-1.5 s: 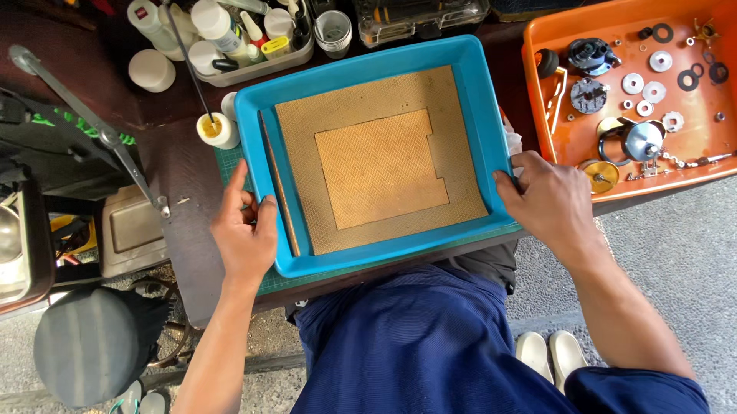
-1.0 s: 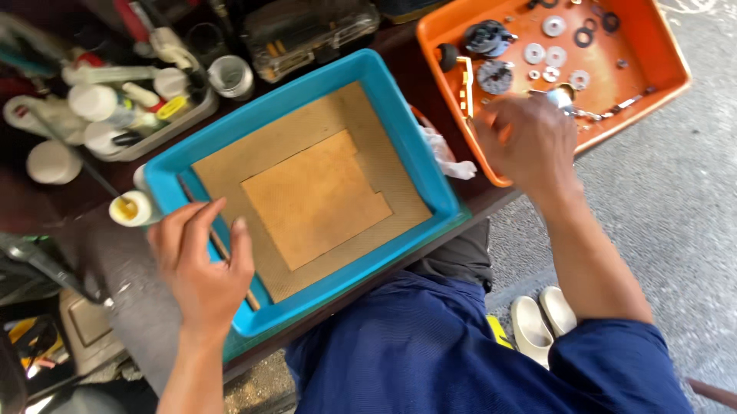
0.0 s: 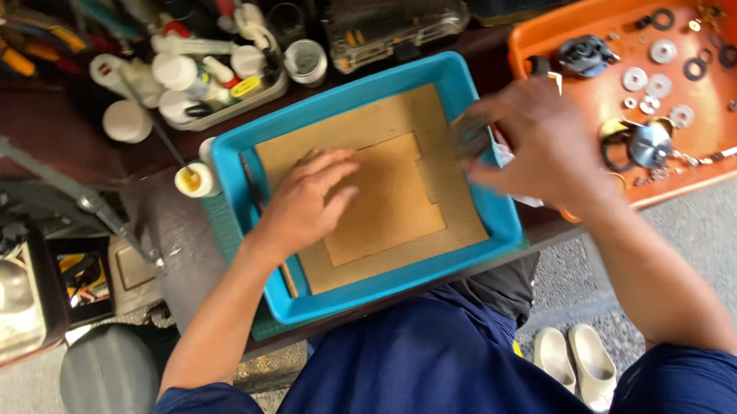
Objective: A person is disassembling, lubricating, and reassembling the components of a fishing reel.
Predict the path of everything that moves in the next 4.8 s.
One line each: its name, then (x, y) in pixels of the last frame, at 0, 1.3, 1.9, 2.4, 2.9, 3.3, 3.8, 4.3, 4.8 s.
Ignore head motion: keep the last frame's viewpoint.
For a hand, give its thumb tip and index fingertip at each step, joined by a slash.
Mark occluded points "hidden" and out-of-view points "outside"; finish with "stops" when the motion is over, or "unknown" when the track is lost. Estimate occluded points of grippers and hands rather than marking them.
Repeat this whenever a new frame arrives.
round dark gray reel side plate: (470, 138) (355, 199) stops
white jar of yellow grease: (197, 181) (179, 179) (255, 153) stops
thin black brush: (155, 124) (149, 108) (257, 81) (280, 89) (286, 92) (295, 87) (417, 140) (429, 201) (403, 216)
brown wooden stick: (267, 230) (267, 230) (267, 230) (267, 230) (272, 226) (195, 261) (233, 231) stops
left hand: (353, 189)/(357, 166) (174, 199)/(140, 185) (253, 171)/(219, 149) (262, 228)/(251, 238) (278, 226)/(264, 236) (197, 269)/(192, 278) (213, 221)/(214, 225) (340, 220)/(359, 178) (348, 219)/(352, 181)
right hand: (468, 158)/(466, 117) (131, 140)/(148, 146) (228, 106)/(242, 107) (244, 112)/(259, 112) (253, 114)/(265, 115) (262, 103)/(276, 109) (387, 144)/(374, 149) (382, 202)/(381, 198) (358, 211)/(358, 213)

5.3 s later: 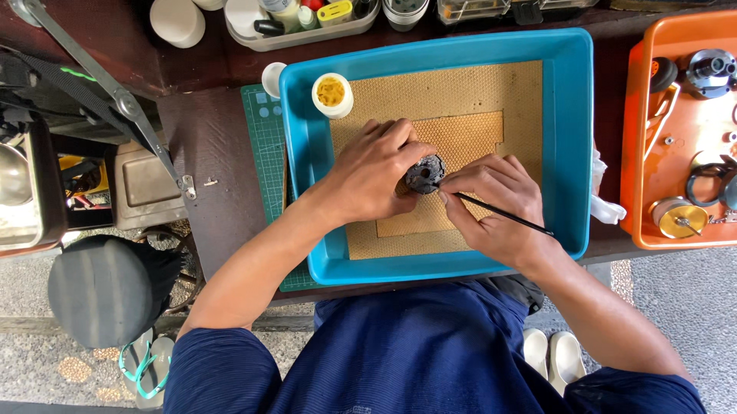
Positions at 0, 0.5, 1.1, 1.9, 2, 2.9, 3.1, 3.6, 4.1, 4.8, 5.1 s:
round dark gray reel side plate: (425, 174) (424, 173) (420, 165) (412, 162) (409, 161) (383, 146) (388, 149) (402, 157) stops
thin black brush: (495, 209) (493, 208) (497, 199) (521, 152) (494, 131) (412, 64) (468, 128) (492, 182) (498, 178) (500, 178) (504, 175)
left hand: (414, 197)/(431, 154) (414, 195)/(429, 152) (391, 181)/(415, 139) (415, 191)/(403, 145) (418, 190)/(390, 144) (395, 172)/(362, 131) (399, 176)/(374, 128) (422, 187)/(398, 135) stops
right hand: (446, 186)/(444, 192) (442, 188)/(442, 192) (453, 184)/(453, 187) (461, 144)/(468, 141) (435, 124)/(442, 122) (377, 87)/(376, 74) (442, 132)/(443, 126) (454, 167)/(447, 170) (456, 166)/(451, 169) stops

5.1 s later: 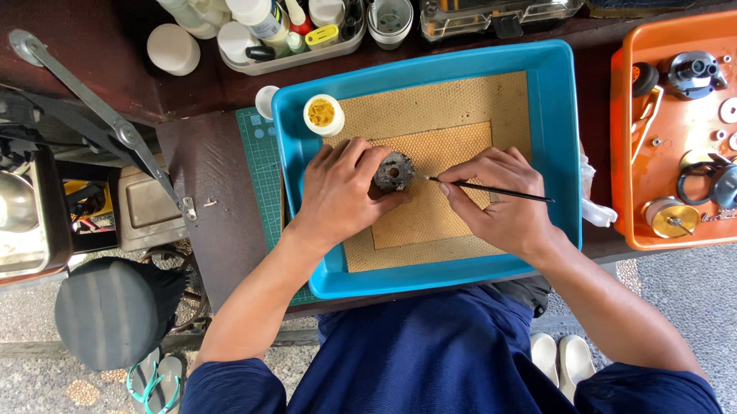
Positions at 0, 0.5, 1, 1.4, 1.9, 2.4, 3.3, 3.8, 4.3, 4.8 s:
round dark gray reel side plate: (394, 171) (394, 173) (393, 178) (393, 178) (393, 178) (393, 178) (399, 179) (453, 165) (455, 163) (462, 160)
white jar of yellow grease: (324, 115) (324, 115) (324, 115) (324, 115) (320, 115) (317, 116) (304, 129) stops
thin black brush: (489, 189) (497, 130) (388, 56) (387, 65) (480, 55) (363, 30) (339, 60) (327, 75) stops
small white jar lid: (266, 101) (266, 101) (266, 101) (240, 96) (365, 114) (359, 142) stops
orange plastic tray: (679, 131) (679, 131) (679, 131) (679, 131) (679, 131) (679, 131) (679, 131) outside outside outside
left hand: (414, 201)/(387, 151) (409, 201)/(381, 162) (234, 98)/(239, 88) (220, 91)/(221, 106) (359, 98)/(341, 105) (326, 141)/(299, 81) (399, 209)/(412, 146) (454, 193)/(479, 142) (462, 189)/(471, 140) (470, 186)/(483, 131)
right hand: (449, 181)/(442, 178) (436, 139)/(441, 129) (344, 89)/(341, 85) (343, 89)/(341, 86) (427, 78)/(415, 78) (350, 81)/(368, 90) (429, 132)/(438, 128) (614, 157)/(634, 156) (610, 153)/(612, 157) (618, 169)/(607, 167)

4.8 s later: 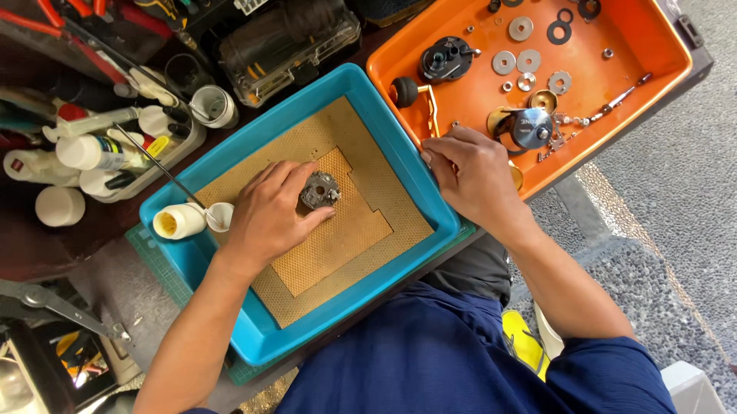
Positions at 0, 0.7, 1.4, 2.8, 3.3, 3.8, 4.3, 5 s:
round dark gray reel side plate: (319, 191) (321, 196) (351, 185) (365, 174) (323, 206) (298, 219) (292, 220) (289, 221)
orange plastic tray: (527, 80) (508, 78) stops
left hand: (329, 211)/(314, 163) (335, 219)/(319, 169) (351, 207)/(349, 160) (367, 196)/(361, 150) (332, 228)/(317, 195) (309, 240)/(297, 201) (302, 240)/(293, 205) (300, 238)/(290, 208)
right hand: (428, 148)/(423, 149) (449, 147)/(444, 137) (665, 79)/(646, 72) (628, 106)/(627, 113) (387, 175)/(390, 176) (310, 206)/(310, 205) (313, 201)/(310, 197) (320, 203)/(316, 197)

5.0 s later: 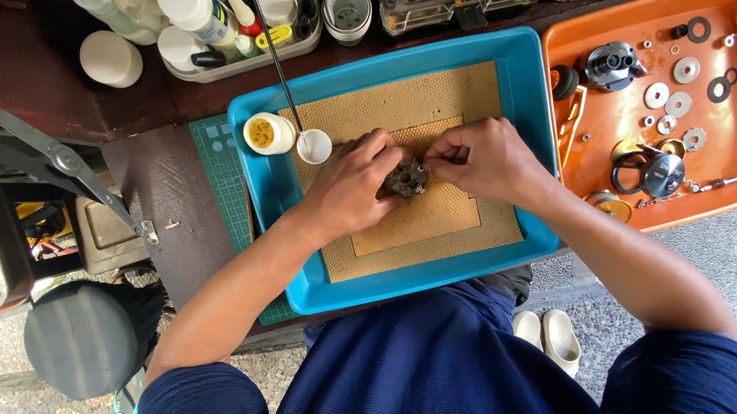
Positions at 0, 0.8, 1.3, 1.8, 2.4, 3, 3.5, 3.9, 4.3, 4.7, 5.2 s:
small silver metal shaft: hidden hidden hidden (733, 182) (731, 180) outside outside outside outside (722, 168) outside
left hand: (401, 198)/(402, 163) (406, 200)/(403, 167) (425, 194)/(428, 145) (632, 157)/(656, 135) (710, 173)/(702, 172) (696, 157)/(703, 157) (704, 167)/(708, 170) (695, 185)/(725, 137) (733, 142)/(722, 133) outside (519, 116)/(515, 122)
right hand: (436, 169)/(432, 160) (429, 167)/(436, 160) (588, 144)/(588, 125) outside outside (717, 182)/outside outside outside (730, 187)/(735, 182) (721, 188)/(731, 182) outside

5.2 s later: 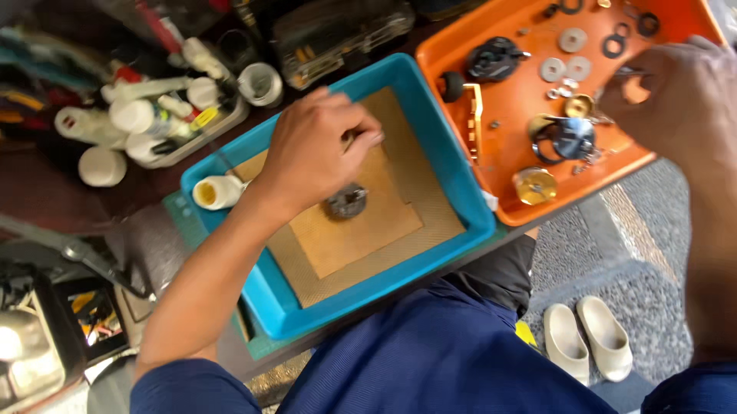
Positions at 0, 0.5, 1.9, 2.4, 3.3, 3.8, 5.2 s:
small silver metal shaft: (628, 72) (340, 145) (355, 138) (319, 159) (192, 195) (197, 190) (325, 200)
left hand: (374, 135)/(372, 140) (312, 161)/(316, 158) (298, 118)/(309, 131) (305, 233)/(306, 230) (228, 220)/(208, 226) (202, 219)/(175, 217) (259, 244)/(270, 232)
right hand: (619, 81)/(623, 83) (341, 151)/(352, 138) (358, 140)/(349, 134) (330, 157)/(319, 156) (197, 189)/(190, 187) (204, 176)/(197, 177) (339, 195)/(337, 188)

